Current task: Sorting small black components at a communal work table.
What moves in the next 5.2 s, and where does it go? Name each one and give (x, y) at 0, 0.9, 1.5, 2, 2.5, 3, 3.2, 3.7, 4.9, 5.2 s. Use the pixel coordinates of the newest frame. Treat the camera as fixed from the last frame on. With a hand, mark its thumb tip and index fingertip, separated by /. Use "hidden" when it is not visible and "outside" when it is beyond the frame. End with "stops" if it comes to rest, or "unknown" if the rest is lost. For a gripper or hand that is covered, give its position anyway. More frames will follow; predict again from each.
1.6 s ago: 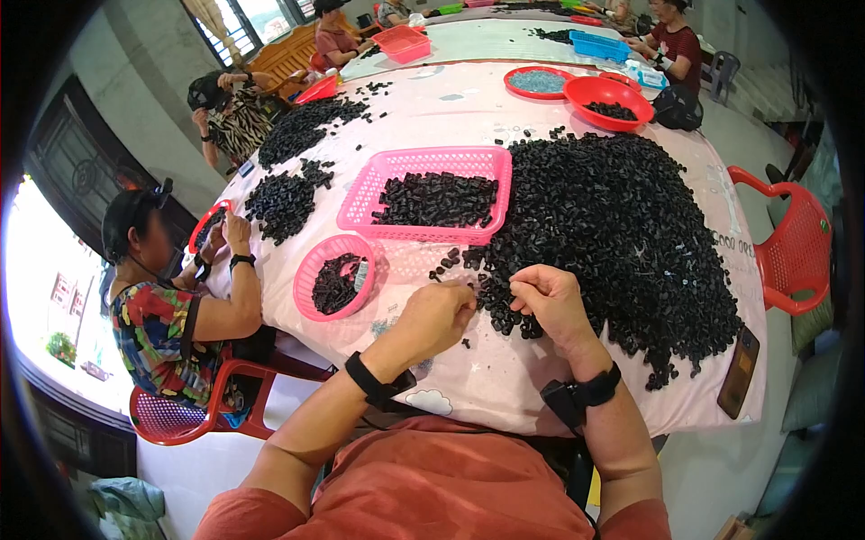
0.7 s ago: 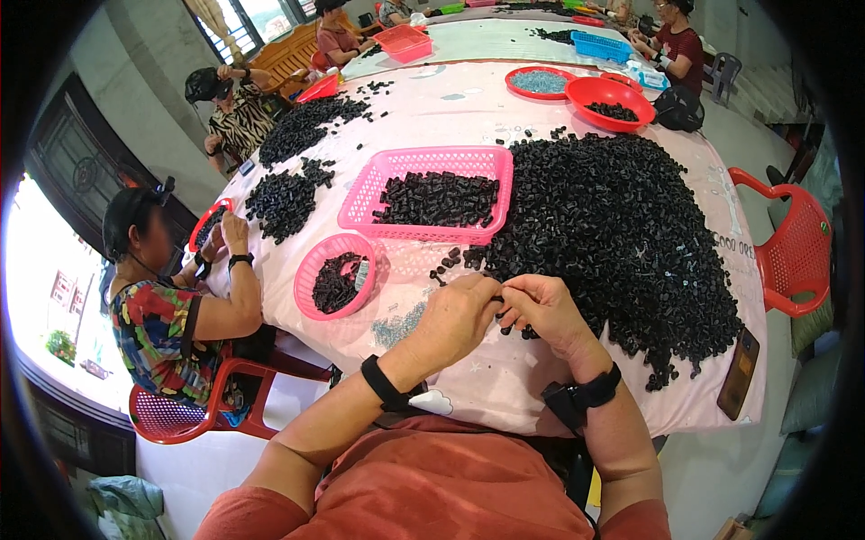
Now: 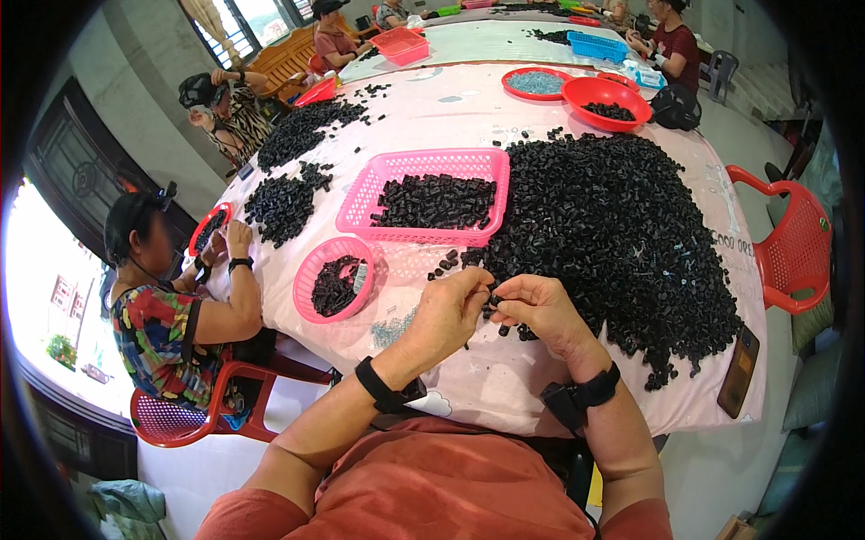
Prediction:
small black plastic component: (492, 296) (492, 294) (505, 282) (503, 283) (501, 287) (498, 291) (497, 292) (492, 297) (499, 298) (499, 290)
left hand: (485, 295)/(488, 283) (489, 299)/(493, 286) (477, 318)/(476, 312) (482, 326)/(486, 313) (484, 334)/(486, 325) (477, 309)/(484, 296) (477, 302)/(480, 291) (487, 300)/(491, 291) (503, 308)/(503, 288) (503, 308)/(500, 277)
right hand: (499, 305)/(495, 296) (496, 314)/(490, 303) (508, 287)/(503, 282) stops

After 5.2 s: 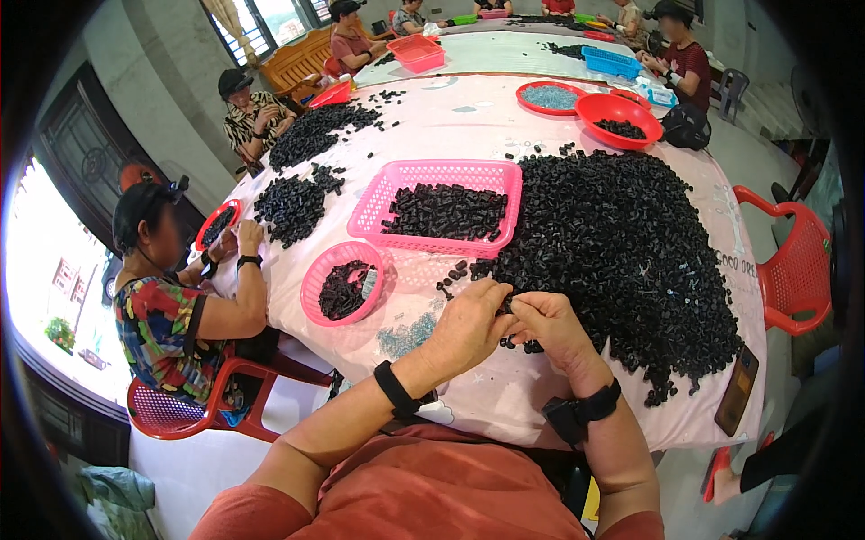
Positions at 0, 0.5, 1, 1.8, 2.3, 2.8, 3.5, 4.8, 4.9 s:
left hand: (511, 319)/(510, 289) (514, 322)/(513, 292) (513, 321)/(512, 299) (469, 270)/(471, 253) (466, 318)/(472, 309) (470, 319)/(475, 314) (477, 282)/(482, 273) (483, 309)/(488, 300) (485, 310)/(490, 301)
right hand: (514, 302)/(503, 307) (511, 306)/(504, 315) (511, 304)/(505, 314) (533, 282)/(525, 288) (528, 288)/(520, 292) (528, 288)/(520, 292) (526, 289)/(519, 294) (517, 305)/(513, 302) (516, 308)/(513, 303)

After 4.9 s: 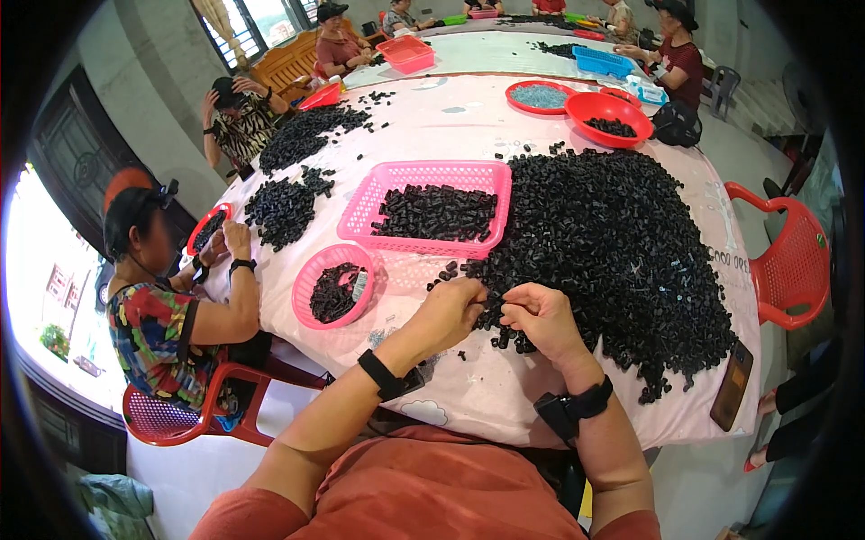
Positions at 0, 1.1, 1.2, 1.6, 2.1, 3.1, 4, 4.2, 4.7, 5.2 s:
small black plastic component: (485, 296) (507, 294) (507, 295) (507, 293) (503, 296) stops
left hand: (476, 308)/(480, 299) (460, 331)/(469, 322) (463, 325)/(470, 316) (436, 312)/(440, 306) (442, 316)/(437, 312) (493, 292)/(494, 292) (493, 295)/(491, 296) (478, 287)/(478, 288) (463, 306)/(463, 299) (464, 308)/(462, 305)

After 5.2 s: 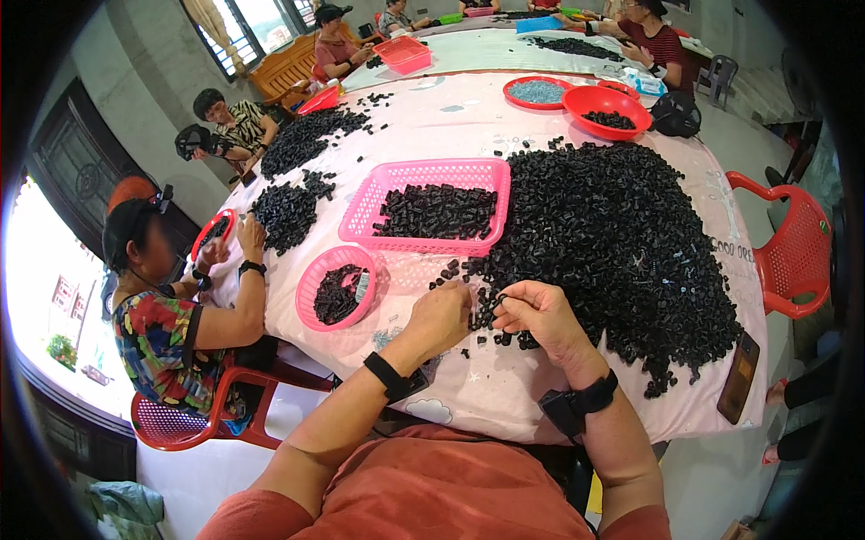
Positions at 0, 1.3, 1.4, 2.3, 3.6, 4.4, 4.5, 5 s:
left hand: (467, 310)/(465, 307) (493, 298)/(498, 290) (495, 298)/(501, 288) (507, 316)/(504, 290) (463, 315)/(465, 311) (467, 309)/(475, 301) (467, 311)/(476, 303) (496, 306)/(493, 300)
right hand: (506, 300)/(500, 299) (504, 301)/(495, 304) (507, 299)/(497, 302) (505, 300)/(497, 309) (521, 281)/(514, 287) (516, 286)/(510, 290) (515, 287)/(509, 291) (505, 300)/(500, 299)

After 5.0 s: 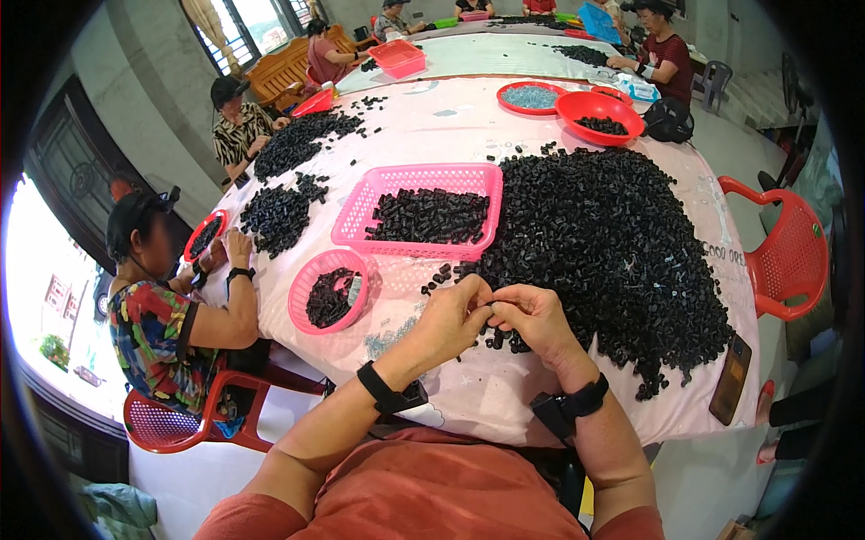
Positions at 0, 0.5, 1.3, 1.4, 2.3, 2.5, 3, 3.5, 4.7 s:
left hand: (488, 309)/(485, 304) (450, 321)/(464, 312) (466, 312)/(469, 307) (470, 311)/(473, 307) (478, 309)/(479, 303) stops

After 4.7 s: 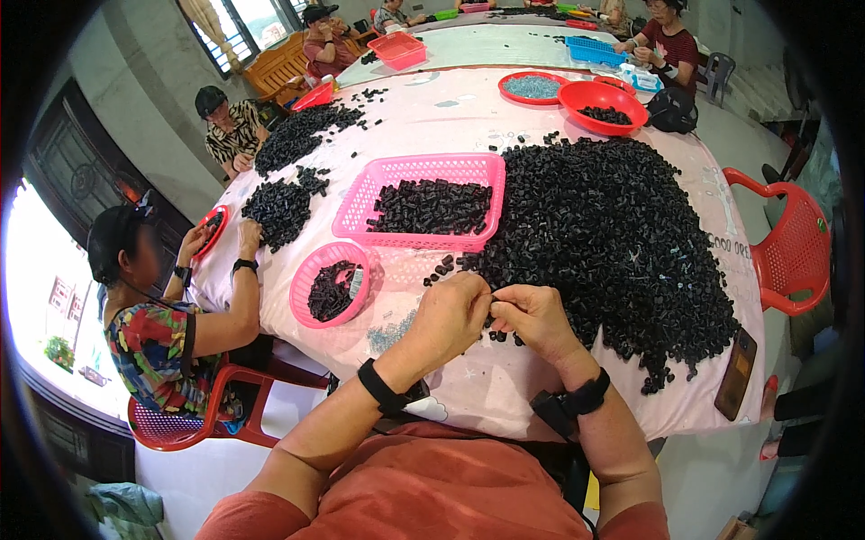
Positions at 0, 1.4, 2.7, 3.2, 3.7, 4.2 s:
left hand: (485, 297)/(482, 296) (479, 296)/(484, 294) (500, 298)/(508, 283) (499, 306)/(503, 276) (500, 311)/(498, 276) (501, 313)/(498, 286)

